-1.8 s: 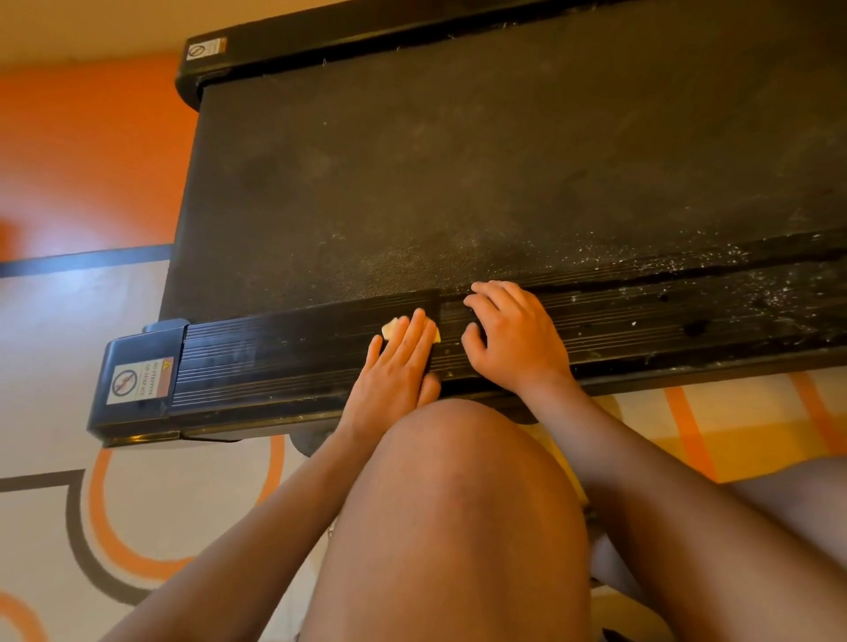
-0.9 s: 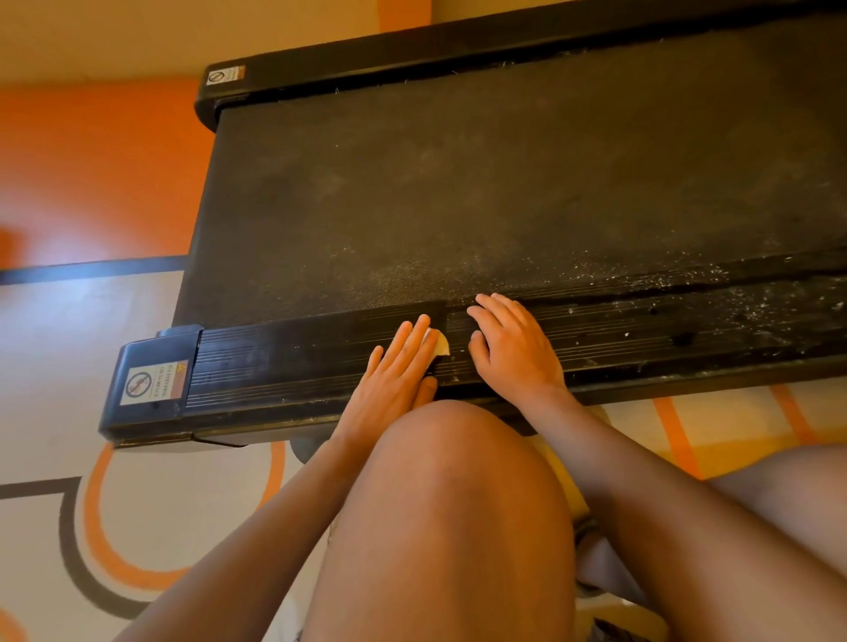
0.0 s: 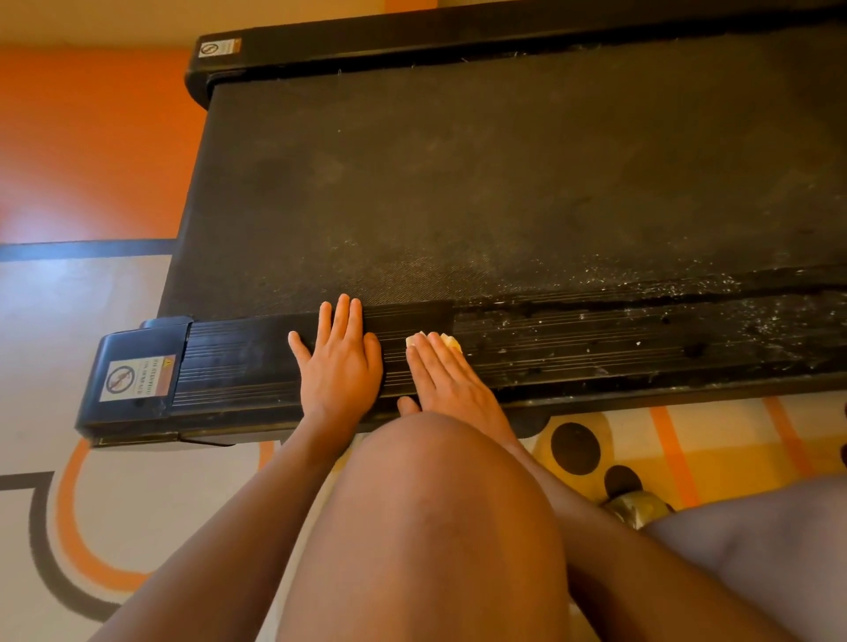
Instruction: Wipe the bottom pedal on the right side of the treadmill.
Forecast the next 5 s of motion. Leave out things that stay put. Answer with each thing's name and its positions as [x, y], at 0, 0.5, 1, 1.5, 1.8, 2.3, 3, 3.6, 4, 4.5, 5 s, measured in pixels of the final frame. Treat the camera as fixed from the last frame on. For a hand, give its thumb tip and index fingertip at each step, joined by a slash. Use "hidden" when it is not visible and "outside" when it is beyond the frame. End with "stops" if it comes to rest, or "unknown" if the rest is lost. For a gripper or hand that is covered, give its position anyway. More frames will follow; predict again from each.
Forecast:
small pale yellow wipe: [438, 348] [453, 340] [458, 350] [460, 351] [462, 321] [471, 343] [475, 343] [475, 313] [488, 352] [502, 352] [507, 361]
left hand: [370, 331]/[355, 298] [376, 333]/[364, 303] [375, 335]/[366, 308] stops
right hand: [399, 392]/[409, 338] [415, 367]/[429, 335] [417, 386]/[430, 353] [418, 387]/[433, 357] [412, 353]/[436, 310] [431, 377]/[444, 336] [422, 369]/[451, 327] [429, 333]/[452, 296] [440, 380]/[462, 335] [453, 384]/[473, 337] [452, 401]/[477, 365]

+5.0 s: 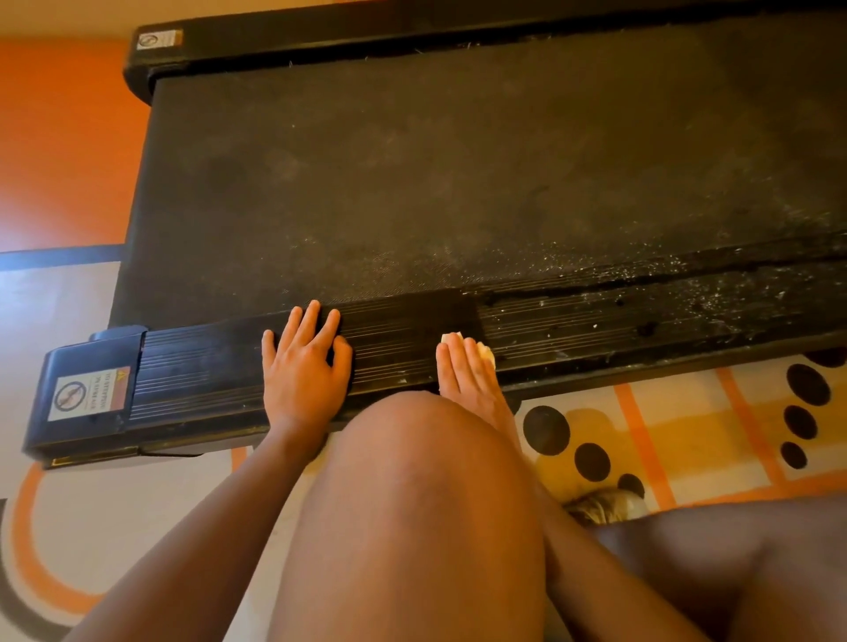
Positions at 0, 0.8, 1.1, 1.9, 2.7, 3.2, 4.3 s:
small pale yellow wipe: [472, 351] [470, 308] [476, 335] [452, 354] [476, 356] [486, 325] [485, 311]
left hand: [341, 335]/[333, 311] [340, 335]/[331, 311] [340, 335]/[330, 311] [339, 335]/[331, 311] [346, 337]/[332, 309] [387, 327]/[364, 302] [393, 329]/[376, 301]
right hand: [420, 394]/[444, 356] [425, 329]/[444, 292] [429, 368]/[448, 322] [415, 402]/[423, 352] [431, 390]/[446, 358] [443, 358]/[455, 314] [446, 332]/[459, 296]

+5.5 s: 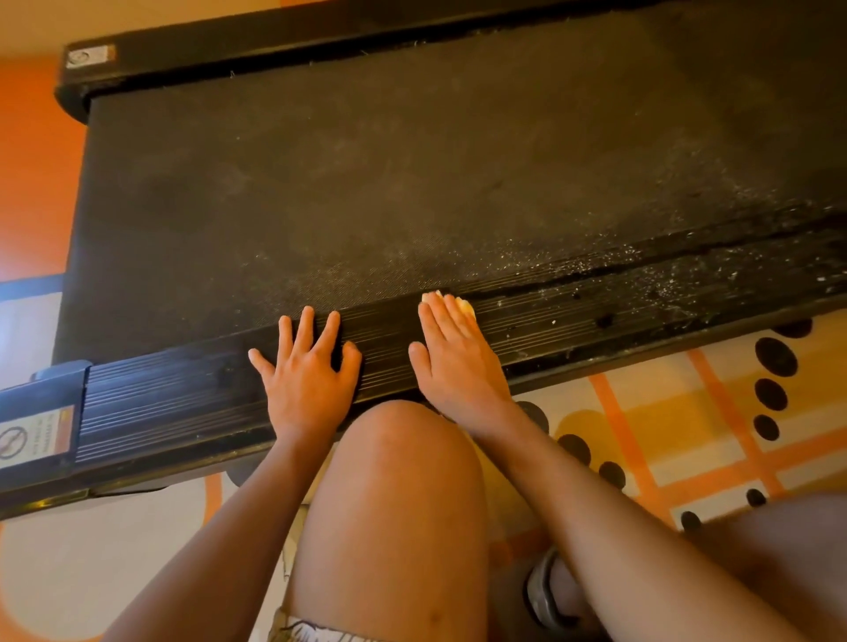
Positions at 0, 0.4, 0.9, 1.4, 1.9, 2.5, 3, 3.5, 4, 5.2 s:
small pale yellow wipe: [451, 308] [449, 297] [449, 293] [446, 299] [450, 298] [451, 311] [454, 313] [458, 322] [458, 334] [476, 304]
right hand: [414, 339]/[425, 299] [412, 323]/[423, 284] [411, 320]/[422, 282] [412, 328]/[419, 287] [414, 326]/[424, 285] [416, 342]/[423, 299] [420, 347]/[425, 303] [423, 353]/[429, 310] [423, 369]/[426, 323] [440, 329]/[447, 290]

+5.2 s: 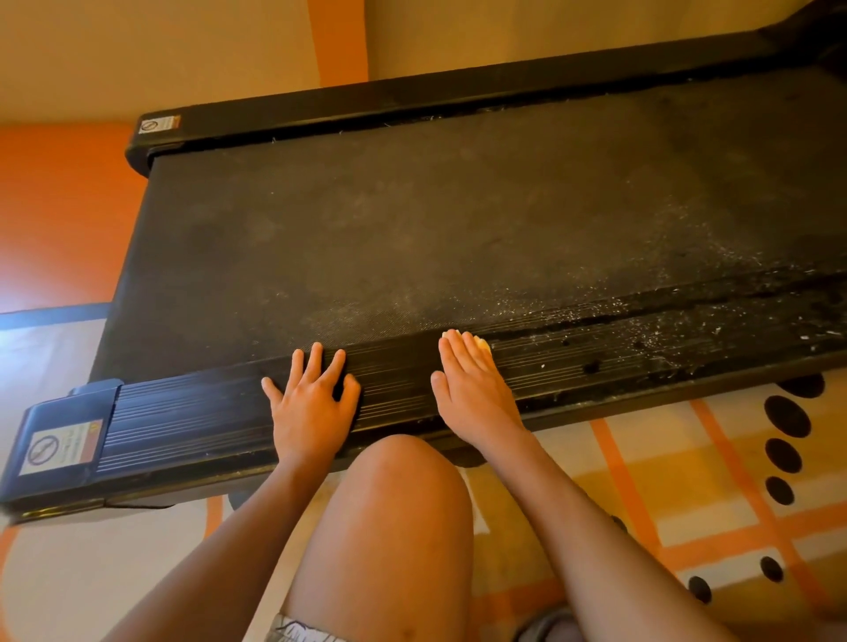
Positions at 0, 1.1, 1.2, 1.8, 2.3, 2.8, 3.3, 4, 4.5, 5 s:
small pale yellow wipe: [470, 345] [470, 336] [473, 348] [480, 382] [494, 380] [506, 374] [507, 376] [521, 349] [530, 349] [534, 332]
left hand: [351, 374]/[338, 349] [349, 374]/[337, 348] [349, 374]/[337, 349] [349, 374]/[336, 350] [349, 374]/[337, 348] [349, 374]/[338, 348] [352, 376]/[341, 348] [457, 356]/[450, 330] [457, 358]/[448, 331] [451, 363]/[445, 340]
right hand: [435, 367]/[444, 332] [435, 353]/[448, 320] [439, 369]/[450, 334] [442, 411]/[452, 371] [457, 410]/[467, 370] [470, 401]/[478, 363] [471, 401]/[483, 363] [485, 365]/[498, 331] [498, 368]/[505, 332] [506, 356]/[506, 324]

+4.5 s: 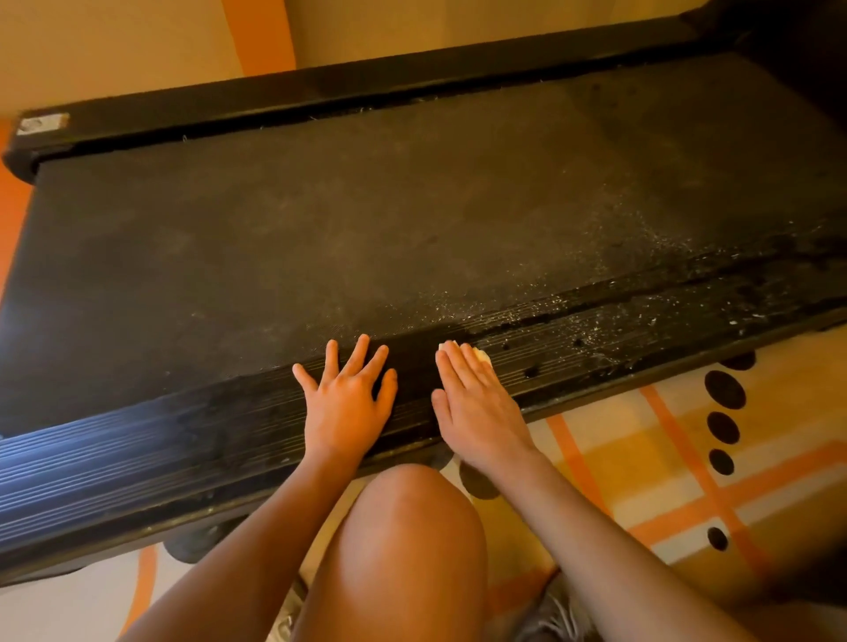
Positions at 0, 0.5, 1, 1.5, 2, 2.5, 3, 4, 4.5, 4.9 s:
small pale yellow wipe: [468, 357] [472, 338] [472, 347] [479, 335] [497, 349] [502, 357] [501, 354] [528, 365] [529, 349] [521, 315]
left hand: [393, 373]/[385, 343] [387, 380]/[382, 352] [392, 383]/[384, 342] [407, 363]/[381, 340] stops
right hand: [436, 382]/[443, 341] [444, 368]/[445, 332] [442, 382]/[446, 339] [447, 366]/[450, 327] [469, 381]/[470, 337] [472, 390]/[473, 347] [471, 389]/[474, 344] [504, 399]/[499, 355] [501, 382]/[502, 340] [492, 339]/[495, 306]

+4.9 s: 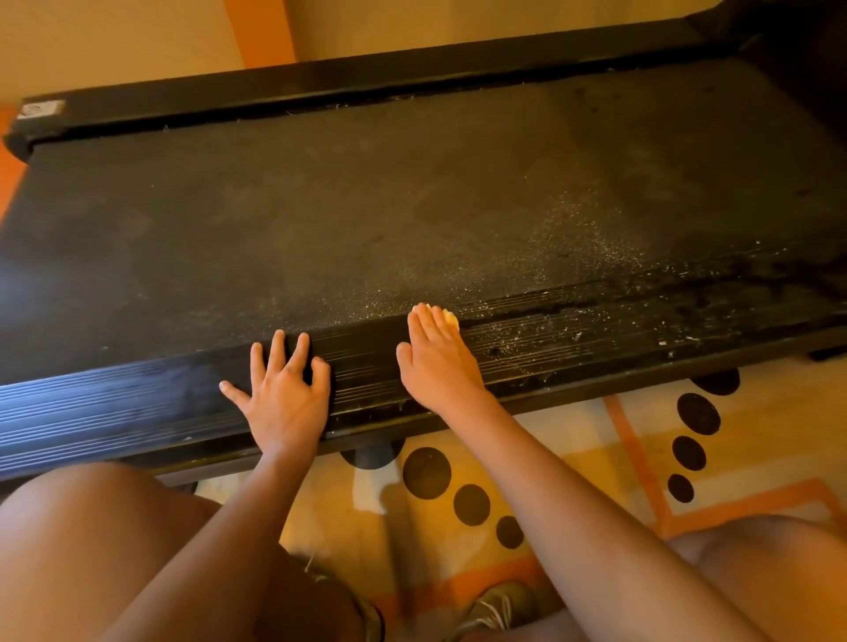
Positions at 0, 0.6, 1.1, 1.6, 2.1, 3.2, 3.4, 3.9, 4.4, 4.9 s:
small pale yellow wipe: [438, 319] [451, 355] [468, 344] [466, 329] [476, 314] [491, 308] [505, 367] [508, 345] [510, 313] [515, 303]
right hand: [403, 340]/[416, 307] [419, 378]/[430, 341] [431, 370]/[443, 332] [430, 354]/[444, 318] [440, 337]/[454, 302] [455, 327]/[470, 296] [470, 395]/[480, 354] [477, 373]/[484, 333] [476, 333]/[488, 302] [481, 322]/[494, 291]

